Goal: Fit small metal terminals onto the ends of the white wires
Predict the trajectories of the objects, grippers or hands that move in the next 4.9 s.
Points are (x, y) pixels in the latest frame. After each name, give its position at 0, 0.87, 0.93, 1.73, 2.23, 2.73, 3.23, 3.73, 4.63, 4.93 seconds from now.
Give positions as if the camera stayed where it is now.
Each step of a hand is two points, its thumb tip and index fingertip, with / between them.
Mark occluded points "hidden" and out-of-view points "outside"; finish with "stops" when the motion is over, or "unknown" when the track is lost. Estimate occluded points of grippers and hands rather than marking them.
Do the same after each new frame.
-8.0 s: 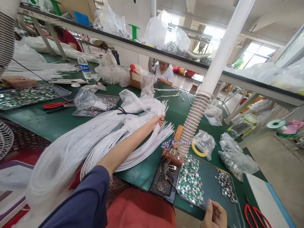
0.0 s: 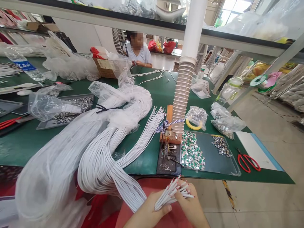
bunch of white wires: (164, 198) (161, 190) (161, 190) (157, 189) (157, 189) (150, 179) (142, 163) stops
left hand: (175, 206)/(180, 199) (167, 194)/(169, 208) (167, 194)/(168, 207) (166, 193)/(167, 200) (167, 194)/(166, 198) (164, 181)/(161, 184) (154, 160)/(151, 164) (156, 162)/(153, 164) (157, 164)/(153, 166) (157, 164)/(153, 167)

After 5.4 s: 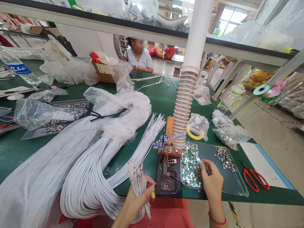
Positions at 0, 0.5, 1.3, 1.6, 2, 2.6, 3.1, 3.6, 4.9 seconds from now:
bunch of white wires: (139, 183) (139, 184) (139, 183) (137, 185) (143, 191) (151, 197) (152, 195) (157, 190) (154, 186)
small metal terminal: (202, 161) (203, 163) (202, 163) (202, 163) (204, 168) (170, 196) (167, 195) (172, 187) (172, 185)
left hand: (155, 184)/(151, 186) (156, 186)/(154, 187) (156, 187)/(154, 187) (155, 188)/(153, 190) (160, 193)/(158, 198) (164, 197)/(164, 203) (162, 195)/(163, 201) (161, 190)/(163, 195) (161, 185)/(161, 190)
right hand: (202, 163)/(202, 162) (203, 163)/(203, 164) (202, 163)/(202, 164) (203, 163)/(203, 166) (204, 170)/(205, 171) (172, 197)/(169, 198) (171, 200)/(165, 198) (175, 189)/(173, 191) (174, 186)/(174, 191)

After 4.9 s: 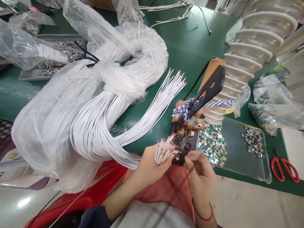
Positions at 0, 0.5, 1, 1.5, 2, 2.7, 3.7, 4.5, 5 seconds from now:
bunch of white wires: (163, 153) (162, 156) (165, 156) (162, 153) (159, 151) (157, 151) (161, 166) (157, 153) (160, 155)
small metal terminal: (184, 157) (179, 156) (184, 157) (179, 154) (179, 156) (178, 155) (176, 188) (193, 185) (191, 186)
left hand: (172, 154)/(172, 159) (174, 157)/(172, 158) (174, 157)/(175, 162) (174, 153)/(176, 157) (177, 153)/(169, 162) (174, 153)/(168, 161) (177, 176)/(173, 185) (174, 160)/(173, 160) (175, 162)/(173, 164)
right hand: (187, 158)/(186, 163) (181, 158)/(177, 159) (187, 158)/(187, 158) (182, 158)/(181, 162) (182, 158)/(181, 162) (181, 157)/(181, 161) (178, 194)/(176, 189) (204, 149)/(204, 152) (205, 149)/(205, 151)

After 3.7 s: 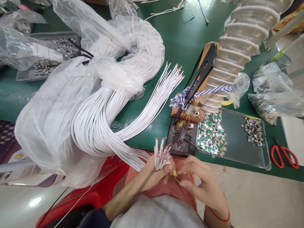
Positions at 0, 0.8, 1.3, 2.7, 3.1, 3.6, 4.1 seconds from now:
bunch of white wires: (161, 158) (157, 146) (160, 148) (163, 148) (162, 143) stops
small metal terminal: (177, 177) (193, 174) (191, 175) hidden (190, 175) stops
small metal terminal: hidden hidden (203, 141) (177, 152) (188, 155) (181, 147) (182, 148)
left hand: (177, 166)/(174, 175) (173, 151)/(173, 152) (175, 154)/(173, 156) (171, 151)/(172, 155) (173, 148)/(171, 151) stops
right hand: (178, 182)/(176, 178) (203, 141)/(203, 144) (204, 140)/(204, 143) (179, 156)/(177, 151) (193, 152)/(188, 156) (184, 148)/(182, 153) (184, 148)/(183, 152)

